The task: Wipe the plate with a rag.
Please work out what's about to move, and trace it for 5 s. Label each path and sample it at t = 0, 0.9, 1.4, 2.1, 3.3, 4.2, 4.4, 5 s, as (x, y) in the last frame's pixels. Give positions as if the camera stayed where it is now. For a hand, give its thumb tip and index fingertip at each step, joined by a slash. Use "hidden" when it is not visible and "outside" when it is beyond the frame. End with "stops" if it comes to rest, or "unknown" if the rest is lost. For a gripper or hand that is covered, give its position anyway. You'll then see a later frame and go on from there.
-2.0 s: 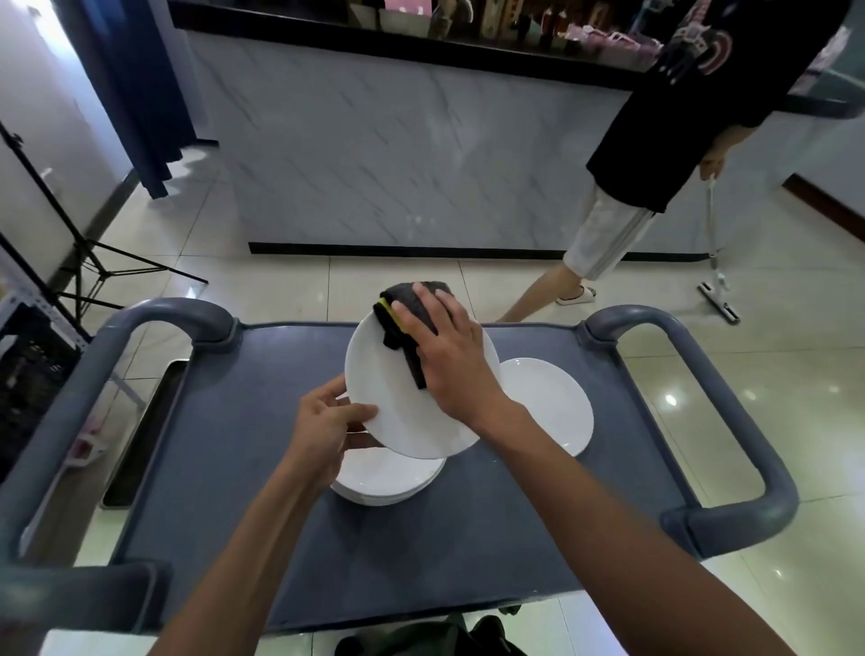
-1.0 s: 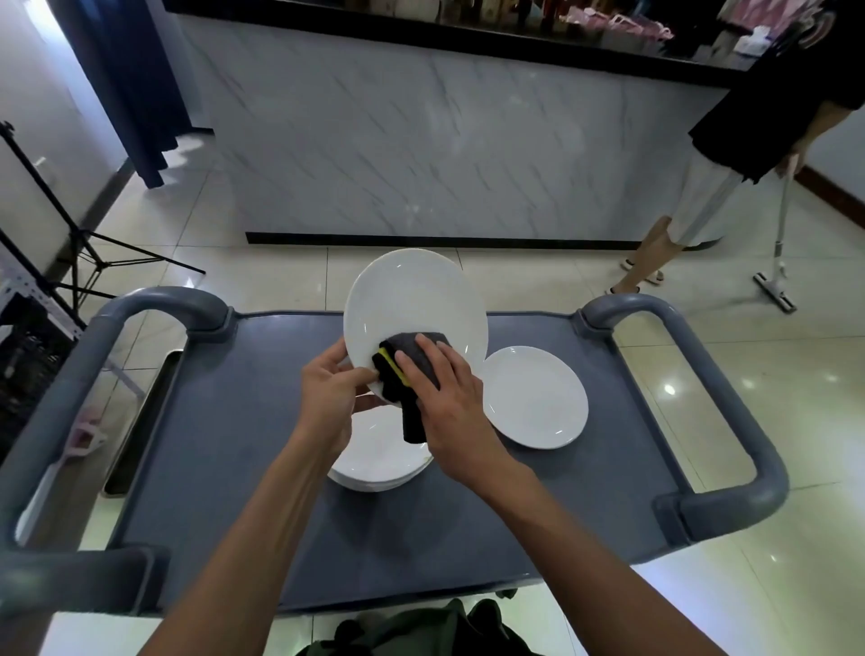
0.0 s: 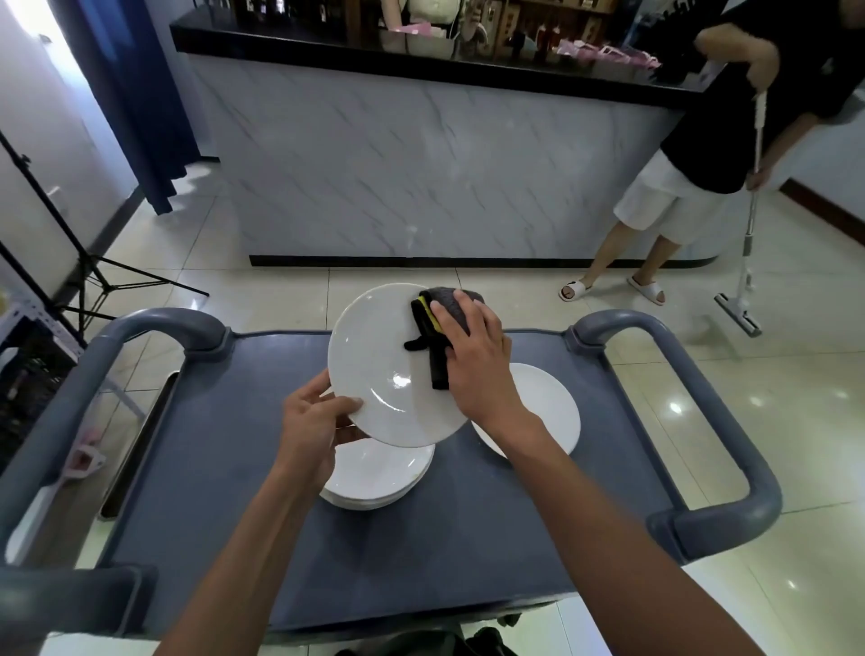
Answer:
white plate: (404, 365) (484, 351) (533, 351) (532, 339) (566, 375) (557, 378) (555, 389) (555, 389)
dark rag with yellow trim: (441, 327) (516, 336) (568, 319) (594, 331) (644, 376) (604, 370) (574, 362) (558, 367)
left hand: (358, 406)/(360, 367) (441, 393)/(443, 351) (492, 385)/(506, 344) (462, 359)/(482, 321) (511, 377)/(521, 389) (521, 388)/(517, 368) (533, 390)/(531, 374) (519, 387)/(518, 372)
right hand: (460, 349)/(438, 301) (521, 350)/(516, 309) (575, 315)/(581, 268) (594, 329)/(595, 280) (650, 358)/(641, 346) (608, 366)/(606, 325) (578, 356)/(573, 318) (566, 391)/(560, 344)

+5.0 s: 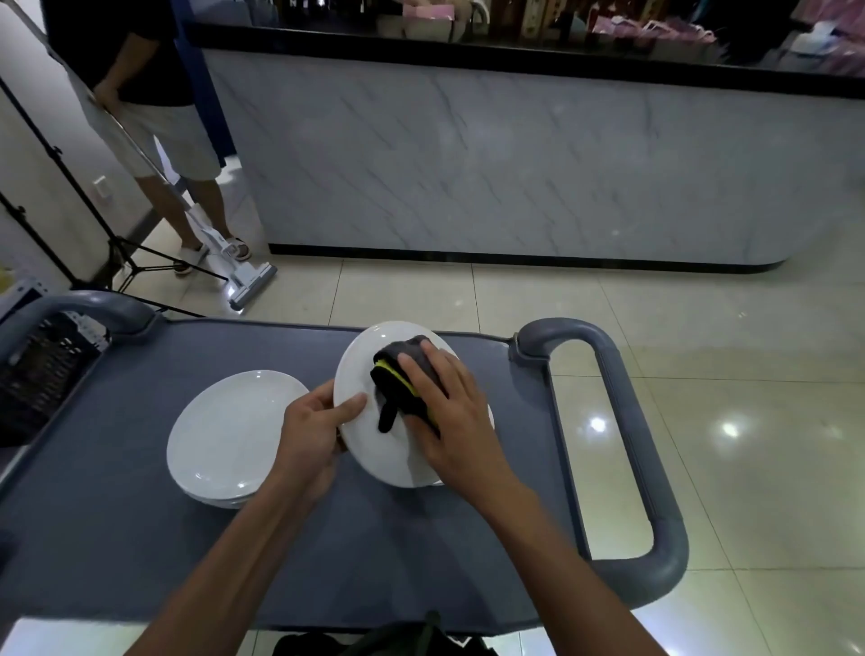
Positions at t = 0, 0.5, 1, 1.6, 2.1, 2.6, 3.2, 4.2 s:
white plate: (411, 404) (410, 410) (390, 412) (366, 378) (351, 350) (359, 346) (373, 364) (378, 389)
dark rag with yellow trim: (404, 380) (406, 378) (398, 351) (436, 364) (407, 371) (357, 381) (432, 382) (377, 337)
left hand: (363, 398)/(371, 382) (382, 402)/(390, 385) (359, 400)/(368, 379) (314, 378)/(323, 365) (307, 357)/(311, 343) (320, 352)/(328, 344) (322, 369)/(332, 355) (348, 375)/(356, 357)
right hand: (413, 408)/(407, 354) (429, 386)/(409, 346) (418, 368)/(389, 318) (447, 354)/(436, 313) (402, 389)/(410, 327) (371, 409)/(352, 359) (451, 404)/(435, 349) (404, 363)/(369, 319)

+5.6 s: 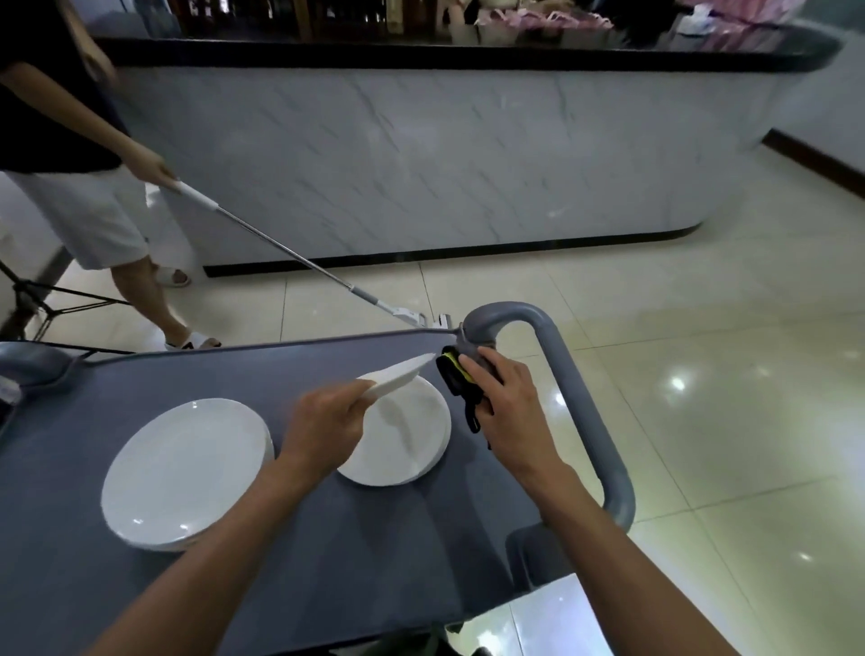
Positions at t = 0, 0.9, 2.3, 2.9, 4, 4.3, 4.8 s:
white plate: (396, 376) (383, 419) stops
white plate: (185, 471) (185, 471) (194, 468) (202, 467) (178, 463) (173, 462) (178, 410)
dark rag with yellow trim: (462, 379) (455, 427) (212, 448) (154, 474) (155, 483) (153, 482) (162, 420)
left hand: (364, 399)/(371, 389) (376, 481)/(394, 465) (121, 496)/(107, 490) (131, 496)/(114, 493) (109, 490)/(125, 458) (108, 485)/(122, 451) (120, 441)/(126, 414)
right hand: (488, 402)/(469, 359) (480, 447)/(461, 403) (251, 458)/(206, 425) (192, 479)/(145, 451) (175, 497)/(161, 450) (160, 500)/(142, 451) (170, 434)/(156, 392)

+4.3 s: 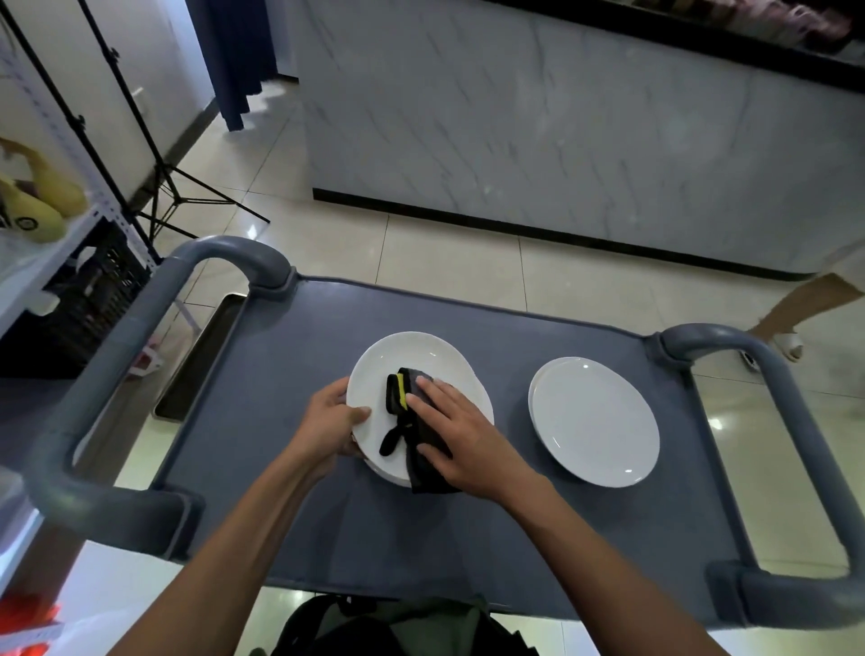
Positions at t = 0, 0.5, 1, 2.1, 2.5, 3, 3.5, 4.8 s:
white plate: (416, 404) (445, 358) (489, 346) (476, 328) (473, 319) (476, 325) (487, 346) (490, 348)
dark rag with yellow trim: (419, 423) (447, 369) (478, 315) (510, 336) (458, 364) (504, 351) (476, 304) (470, 316)
left hand: (368, 412)/(379, 383) (397, 376)/(407, 352) (437, 360)/(452, 332) (426, 348)/(431, 317) (422, 344)/(432, 315) (425, 346)/(431, 320) (435, 353)/(445, 326) (437, 356)/(451, 329)
right hand: (424, 442)/(412, 391) (450, 384)/(447, 340) (482, 328)/(482, 284) (524, 353)/(514, 309) (465, 378)/(454, 336) (521, 366)/(509, 321) (491, 321)/(473, 279) (487, 332)/(467, 291)

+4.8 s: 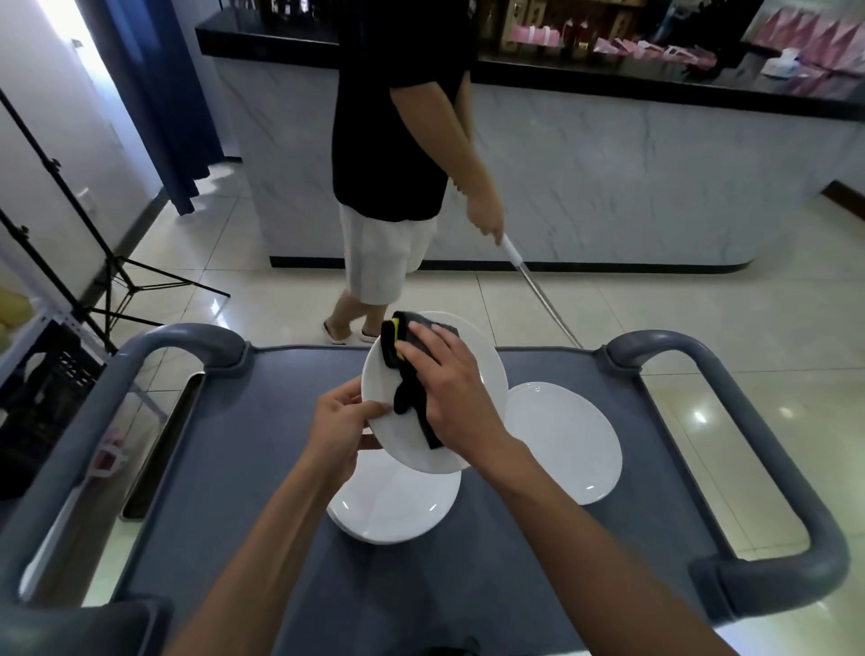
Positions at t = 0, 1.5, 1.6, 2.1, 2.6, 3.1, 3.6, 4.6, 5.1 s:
white plate: (434, 392) (420, 375) (420, 376) (427, 381) (441, 386) (429, 404) (418, 407) (420, 398) (445, 414)
dark rag with yellow trim: (412, 365) (484, 370) (486, 371) (492, 383) (502, 394) (481, 422) (475, 462) (438, 429) (453, 400)
left hand: (388, 408)/(397, 380) (371, 396)/(376, 373) (372, 396)/(376, 372) (377, 395)/(383, 377) (378, 391)/(391, 387) (384, 378)/(402, 406) (368, 409)/(382, 403) (382, 405)/(389, 390) (414, 408)/(422, 390)
right hand: (430, 378)/(406, 342) (483, 351)/(490, 305) (486, 352)/(492, 308) (491, 361)/(496, 319) (506, 379)/(505, 345) (479, 402)/(475, 381) (470, 451)/(457, 425) (438, 430)/(452, 383) (464, 387)/(459, 351)

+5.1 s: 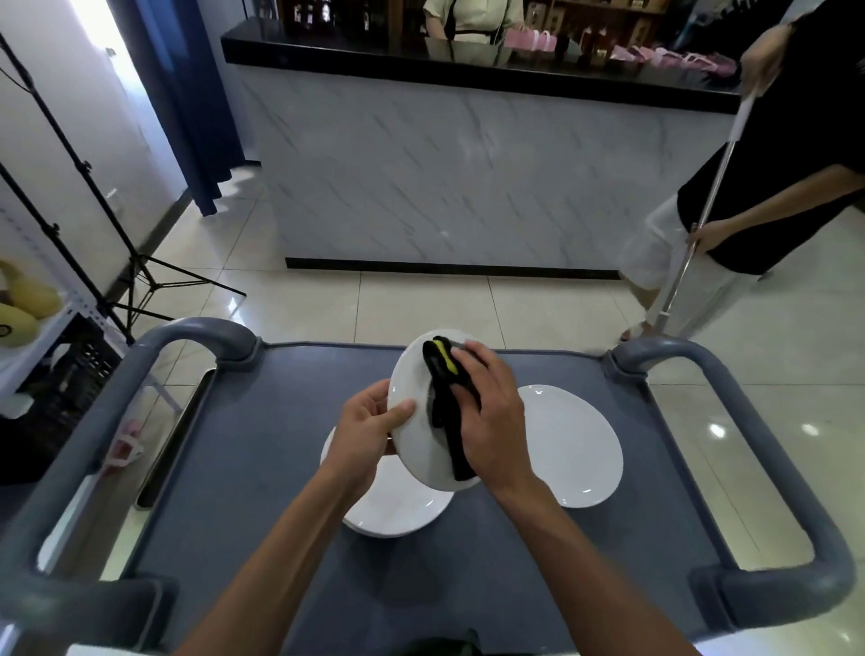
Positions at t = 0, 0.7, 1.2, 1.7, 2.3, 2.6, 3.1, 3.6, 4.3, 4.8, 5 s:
white plate: (442, 410) (426, 402) (417, 388) (401, 364) (402, 360) (409, 368) (418, 388) (406, 403) (472, 395) (571, 378) (583, 392)
dark rag with yellow trim: (450, 396) (446, 370) (473, 377) (441, 395) (416, 402) (477, 395) (457, 363) (406, 369) (522, 395) (645, 427) (665, 437)
left hand: (412, 403)/(421, 386) (388, 391)/(393, 381) (366, 386)/(372, 368) (355, 367)/(358, 353) (352, 365)/(357, 352) (357, 367)/(362, 351) (376, 377)/(381, 356) (375, 384)/(383, 366) (444, 375)/(452, 360) (545, 385)/(553, 378) (557, 412)/(572, 405)
right hand: (461, 384)/(457, 348) (454, 351)/(437, 319) (484, 350)/(473, 319) (441, 396)/(438, 349) (430, 410)/(414, 375) (490, 385)/(479, 343) (465, 352)/(445, 314) (421, 391)/(395, 351) (531, 381)/(523, 341) (657, 413)/(648, 374) (675, 424)/(668, 386)

